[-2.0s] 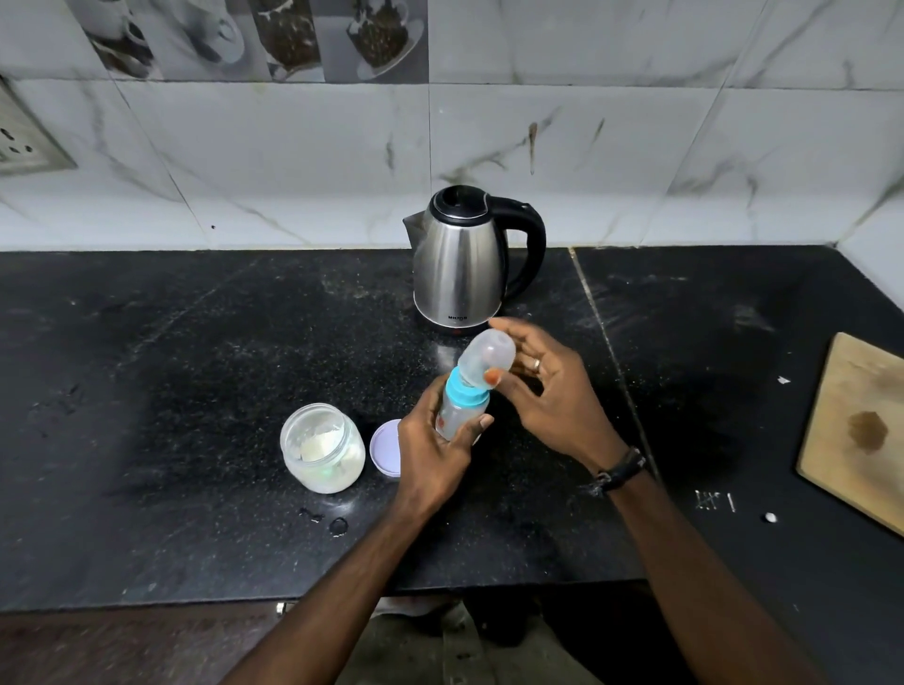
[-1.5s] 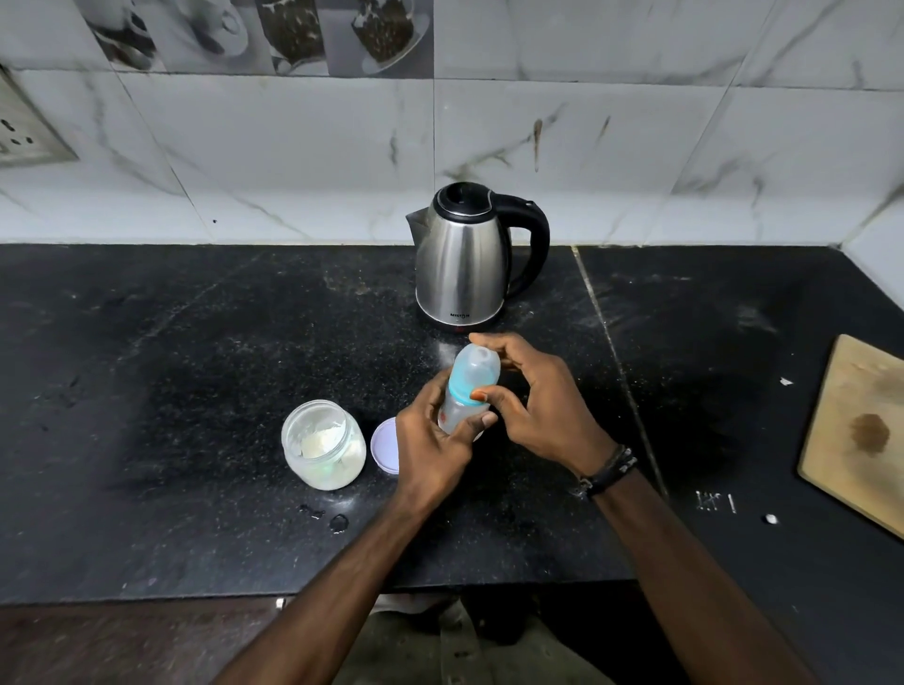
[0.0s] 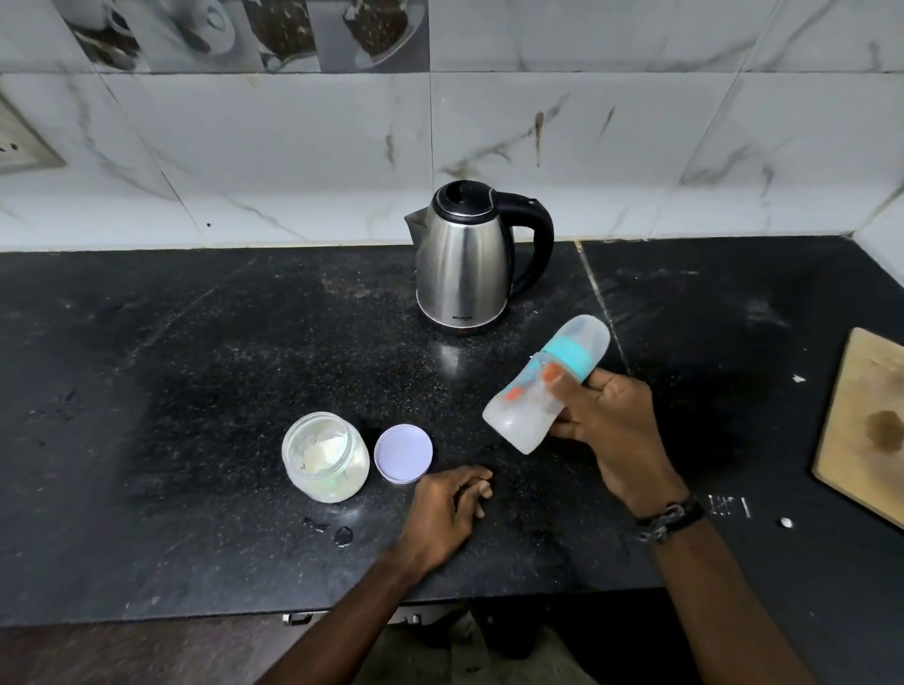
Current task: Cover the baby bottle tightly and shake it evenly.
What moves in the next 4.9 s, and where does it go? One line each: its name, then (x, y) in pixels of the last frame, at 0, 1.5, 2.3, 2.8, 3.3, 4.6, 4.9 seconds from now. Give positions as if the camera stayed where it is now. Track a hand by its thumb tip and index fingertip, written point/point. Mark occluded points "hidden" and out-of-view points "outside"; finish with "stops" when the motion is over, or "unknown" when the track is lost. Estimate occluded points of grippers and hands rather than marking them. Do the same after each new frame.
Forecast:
baby bottle with turquoise collar: (541, 390) (529, 404) (531, 395) (536, 390) (542, 392) (557, 382) (538, 392)
clear baby bottle cap: (582, 340) (569, 355) (573, 350) (579, 344) (582, 345) (611, 345) (583, 343)
left hand: (477, 481)/(490, 475) (474, 472)/(485, 478) (472, 464)/(478, 489) stops
right hand: (549, 373)/(541, 369) (537, 386)/(531, 383) (530, 392)/(532, 378) (529, 394)/(537, 373) (536, 393)/(543, 377) (556, 367)/(548, 366) (545, 374)/(540, 369)

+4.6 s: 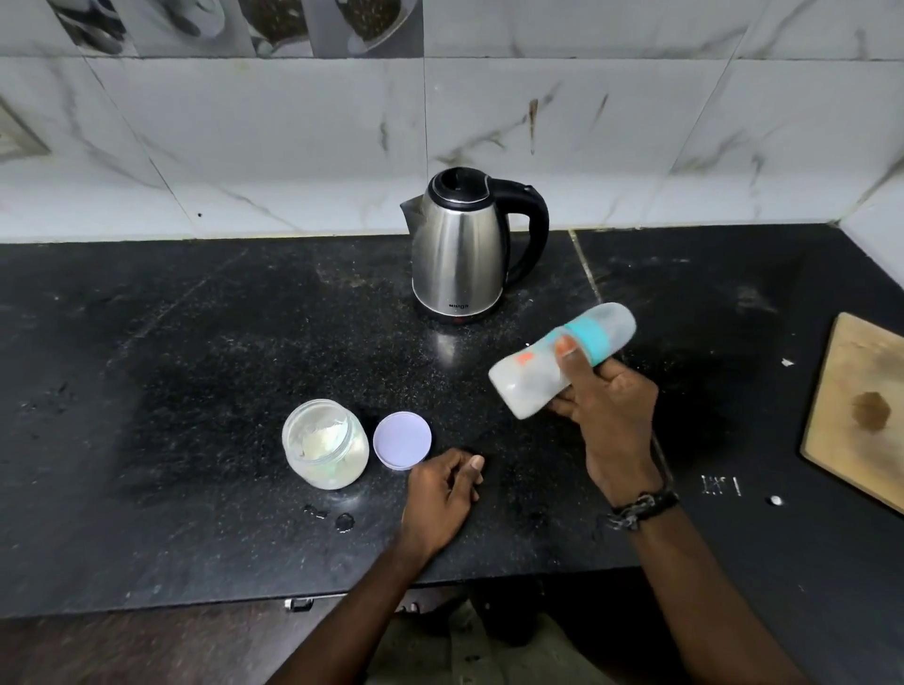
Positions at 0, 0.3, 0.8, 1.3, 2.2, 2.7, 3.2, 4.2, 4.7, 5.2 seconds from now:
baby bottle with turquoise collar: (555, 364) (537, 374) (561, 362) (553, 366) (529, 405) (533, 405) (525, 404) (525, 395) (512, 341) (490, 322)
clear baby bottle cap: (609, 326) (581, 325) (613, 319) (602, 320) (550, 348) (555, 349) (547, 347) (553, 344) (531, 305) (496, 291)
right hand: (555, 349)/(547, 349) (544, 356)/(538, 352) (568, 344)/(558, 347) (550, 356)/(546, 352) (525, 397)/(533, 378) (531, 397)/(533, 378) (525, 393)/(528, 378) (524, 382)/(528, 375) (501, 352)/(516, 328) (477, 331)/(499, 311)

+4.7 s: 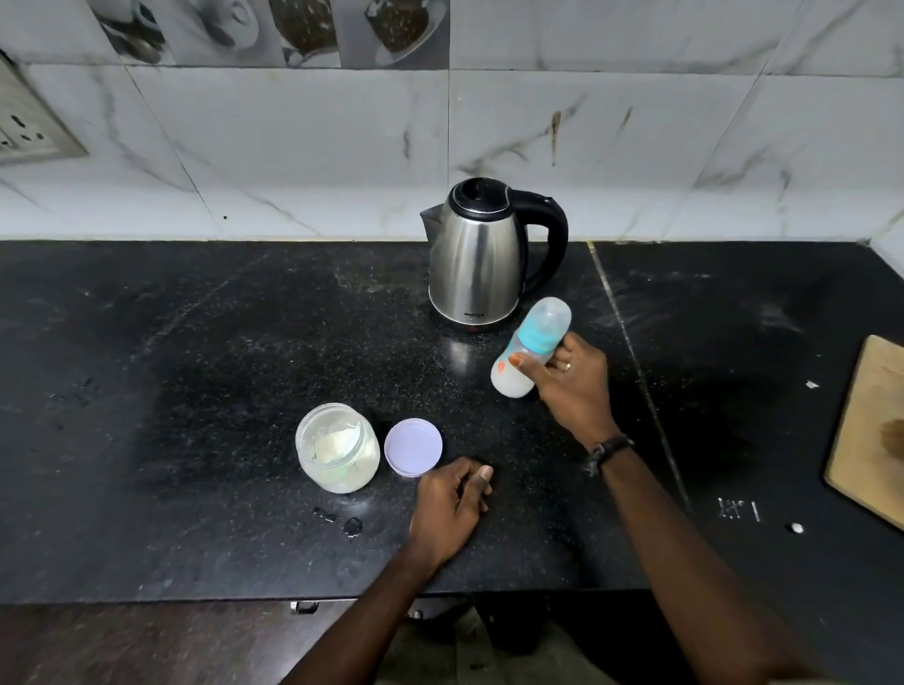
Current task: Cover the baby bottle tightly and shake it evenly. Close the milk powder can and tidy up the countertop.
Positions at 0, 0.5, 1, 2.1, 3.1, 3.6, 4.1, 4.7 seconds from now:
baby bottle with turquoise collar: (527, 353) (505, 333) stops
clear baby bottle cap: (548, 318) (512, 302) (509, 307) stops
clear milk powder jar: (338, 449) (338, 449) (338, 449) (338, 449) (370, 464) (402, 464) (411, 460) (417, 450)
round lavender jar lid: (412, 446) (412, 446) (412, 446) (400, 448) (377, 431) (402, 442) (412, 428) (419, 416)
left hand: (483, 463)/(483, 490) (483, 461)/(484, 487) (480, 458)/(485, 482) (357, 476)/(278, 452) (407, 483)/(355, 414) (434, 491)/(379, 413) (449, 483)/(393, 414) (458, 469)/(399, 399)
right hand: (515, 363)/(532, 339) (491, 341)/(515, 321) (484, 350)/(514, 323) (380, 487)/(398, 420) (377, 461)/(347, 394) (363, 409)/(439, 431) (378, 443)/(425, 404) (385, 423)/(436, 401)

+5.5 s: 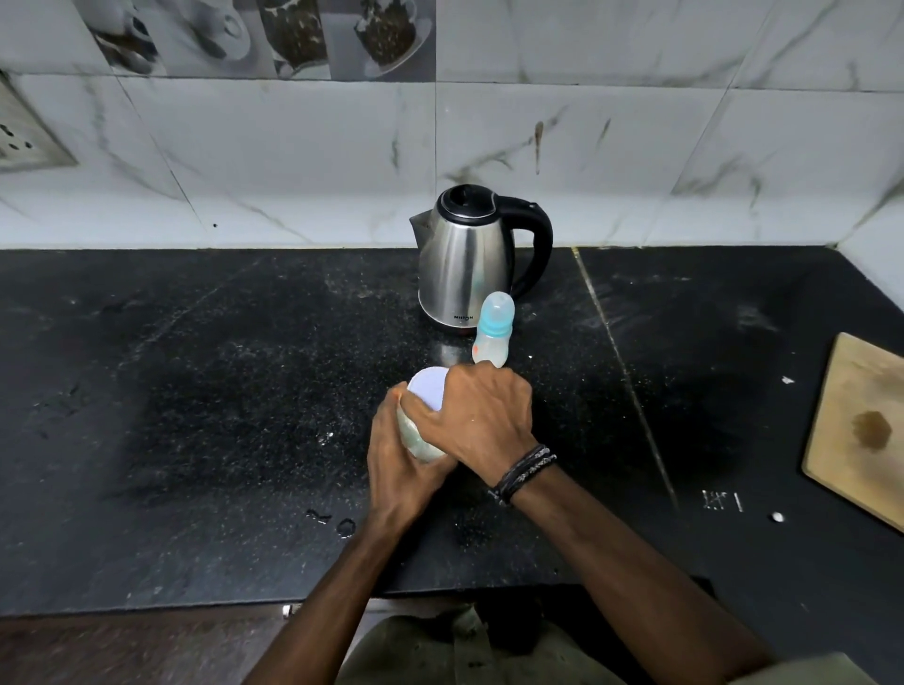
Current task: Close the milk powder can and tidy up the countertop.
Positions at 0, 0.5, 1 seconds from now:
clear milk powder jar: (424, 427) (428, 352) (431, 342)
round lavender jar lid: (432, 391) (428, 329) (431, 321)
left hand: (463, 441)/(416, 391) (462, 371)/(408, 326) (459, 368)/(408, 320)
right hand: (403, 392)/(456, 406) (452, 375)/(476, 381) (468, 383)/(486, 407)

